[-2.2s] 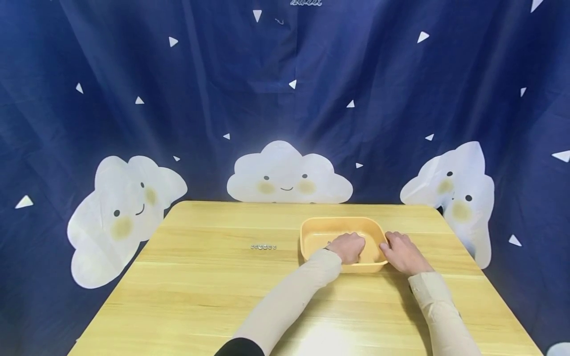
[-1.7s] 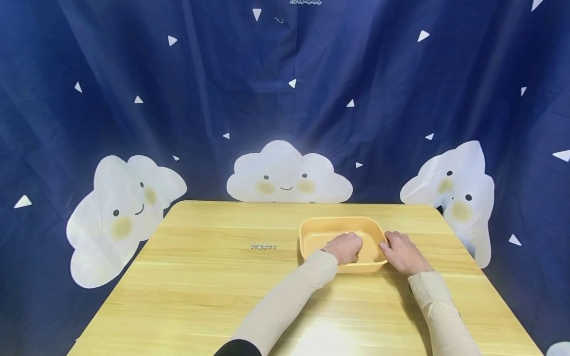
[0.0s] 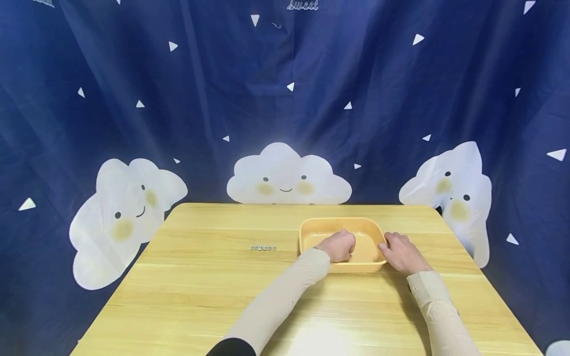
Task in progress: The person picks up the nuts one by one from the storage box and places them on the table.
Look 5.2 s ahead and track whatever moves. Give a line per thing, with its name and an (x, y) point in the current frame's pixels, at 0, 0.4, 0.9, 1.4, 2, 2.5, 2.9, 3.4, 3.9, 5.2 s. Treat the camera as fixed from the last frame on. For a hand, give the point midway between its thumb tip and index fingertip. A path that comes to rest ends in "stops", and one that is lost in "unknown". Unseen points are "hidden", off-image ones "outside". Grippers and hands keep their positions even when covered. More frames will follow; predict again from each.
left hand: (346, 255) (340, 254) (326, 248) (312, 242) (303, 240) (302, 238) (294, 237) (285, 241) (277, 248) (276, 235)

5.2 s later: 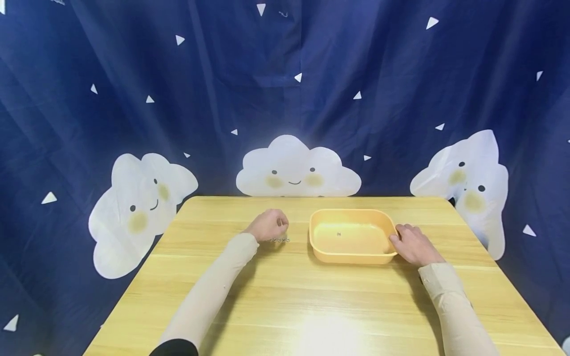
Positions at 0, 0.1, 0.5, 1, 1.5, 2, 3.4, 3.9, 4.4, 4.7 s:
left hand: (285, 227) (287, 224) (299, 219) (314, 219) (329, 228) (337, 235) (340, 244) (338, 246) stops

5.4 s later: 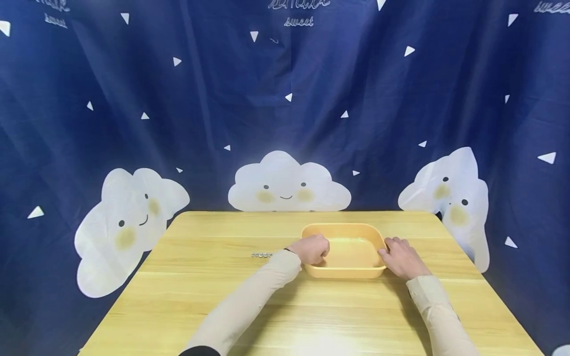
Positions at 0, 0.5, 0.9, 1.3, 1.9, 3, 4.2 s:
small silver metal nut: hidden hidden hidden (282, 235) (255, 241) (248, 253) (250, 254)
left hand: (318, 256) (306, 250) (299, 246) (280, 240) (252, 248) (245, 259) (246, 258)

